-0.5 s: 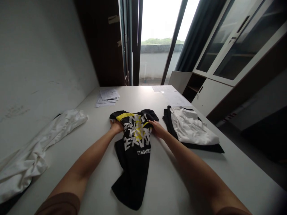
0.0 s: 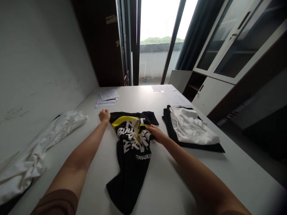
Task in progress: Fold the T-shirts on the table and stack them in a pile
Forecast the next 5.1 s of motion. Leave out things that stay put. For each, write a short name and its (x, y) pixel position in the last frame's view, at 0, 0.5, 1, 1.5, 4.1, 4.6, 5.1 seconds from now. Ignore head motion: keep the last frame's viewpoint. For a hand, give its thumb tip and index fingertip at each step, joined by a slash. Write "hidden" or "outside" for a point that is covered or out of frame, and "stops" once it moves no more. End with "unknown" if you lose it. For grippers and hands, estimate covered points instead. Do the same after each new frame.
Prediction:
black T-shirt with white and yellow print: (134, 150) (134, 151) (134, 152) (143, 154) (137, 146) (138, 145) (140, 147)
right hand: (144, 128)/(144, 126) (142, 133)/(140, 133) (142, 133)/(140, 136) (156, 170)/(151, 168) (151, 116)/(152, 114) (147, 118)/(149, 113) (135, 125)/(134, 119)

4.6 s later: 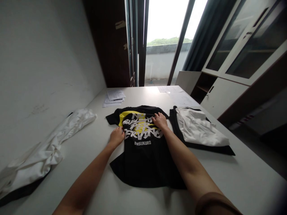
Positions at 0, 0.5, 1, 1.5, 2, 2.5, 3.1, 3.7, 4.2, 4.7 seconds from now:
black T-shirt with white and yellow print: (143, 143) (146, 145) (141, 144) (140, 149) (137, 145) (134, 144) (136, 142) (134, 146) (135, 149) (137, 151)
left hand: (124, 132)/(124, 130) (131, 155)/(129, 157) (103, 167)/(100, 170) (116, 139)/(116, 141) (123, 119)/(120, 117) (122, 122)/(121, 118) (157, 161)/(161, 147) (146, 152)/(148, 141) (167, 199)/(169, 177) (156, 166)/(159, 161)
right hand: (153, 118)/(155, 113) (141, 124)/(141, 118) (132, 123)/(132, 118) (144, 117)/(143, 114) (157, 115)/(157, 113) (162, 114)/(162, 113) (165, 111)/(166, 111) (162, 115)/(166, 114) (165, 111)/(167, 115) (166, 111)/(167, 114)

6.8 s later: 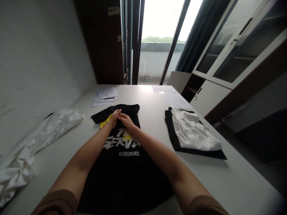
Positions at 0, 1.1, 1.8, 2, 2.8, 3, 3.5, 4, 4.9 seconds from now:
black T-shirt with white and yellow print: (124, 152) (123, 152) (123, 150) (122, 151) (121, 149) (120, 151) (116, 150) (118, 150) (122, 153)
left hand: (121, 110)/(121, 110) (134, 105)/(134, 106) (133, 107)/(129, 107) (136, 108)/(133, 107) (131, 107)/(132, 106) (134, 118)/(134, 116) (99, 114)/(95, 112) (109, 104)/(110, 105) (111, 132)/(113, 131)
right hand: (119, 117)/(119, 118) (144, 173)/(140, 167) (124, 171)/(122, 169) (133, 148)/(133, 143) (118, 190)/(115, 173) (116, 204)/(110, 184) (113, 210)/(107, 188) (112, 203)/(112, 189) (108, 180)/(104, 174)

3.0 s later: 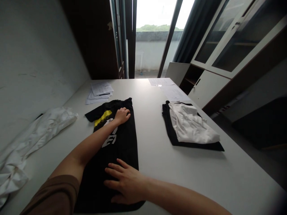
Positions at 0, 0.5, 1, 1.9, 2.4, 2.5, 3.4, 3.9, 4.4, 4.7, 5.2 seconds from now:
black T-shirt with white and yellow print: (116, 149) (112, 148) (114, 148) (119, 151) (119, 153) (120, 152) (123, 148) stops
left hand: (130, 114)/(130, 112) (93, 113)/(89, 110) (103, 101)/(103, 102) (106, 131)/(108, 129) (107, 163)/(105, 164) (105, 162)/(103, 165) (127, 171)/(120, 165) (125, 169)/(124, 167) (133, 210)/(141, 186) (133, 209)/(139, 192) (133, 204)/(136, 195)
right hand: (111, 205)/(105, 184) (108, 211)/(102, 189) (108, 204)/(108, 189) (104, 180)/(99, 174) (123, 116)/(128, 111) (123, 115)/(128, 110) (122, 107)/(123, 105) (121, 95)/(122, 95) (125, 106)/(126, 102) (124, 104)/(124, 103) (130, 104)/(129, 103)

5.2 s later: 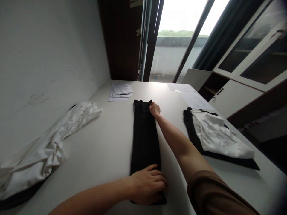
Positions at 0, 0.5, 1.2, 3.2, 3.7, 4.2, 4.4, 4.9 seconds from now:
black T-shirt with white and yellow print: (146, 147) (146, 147) (147, 150) (153, 132) (153, 138) (150, 141) stops
left hand: (162, 202)/(165, 194) (162, 212)/(172, 192) (147, 210)/(161, 185) unknown
right hand: (151, 106)/(151, 105) (139, 111)/(139, 107) (144, 131)/(140, 124) (160, 119)/(154, 122) (154, 118)/(152, 121) (146, 119)/(146, 121) (149, 120)/(148, 117) (153, 122)/(151, 118)

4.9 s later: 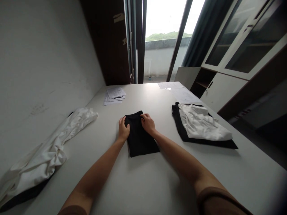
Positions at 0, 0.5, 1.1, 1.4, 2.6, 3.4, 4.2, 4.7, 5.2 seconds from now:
black T-shirt with white and yellow print: (141, 135) (140, 135) (139, 135) (139, 134) (138, 142) (138, 141) (137, 141) (159, 114) (208, 118)
left hand: (129, 124)/(126, 116) (136, 129)/(134, 121) (131, 126)/(128, 119) (132, 127)/(130, 118) (131, 125)/(130, 114) (129, 123)/(126, 114) (127, 125)/(124, 116) (127, 123)/(126, 116) (128, 124)/(128, 118)
right hand: (143, 119)/(140, 115) (137, 124)/(135, 119) (141, 122)/(143, 117) (141, 123)/(140, 114) (140, 119)/(137, 116) (139, 123)/(135, 118) (137, 123)/(134, 115) (169, 101)/(169, 88) (205, 96)/(203, 89)

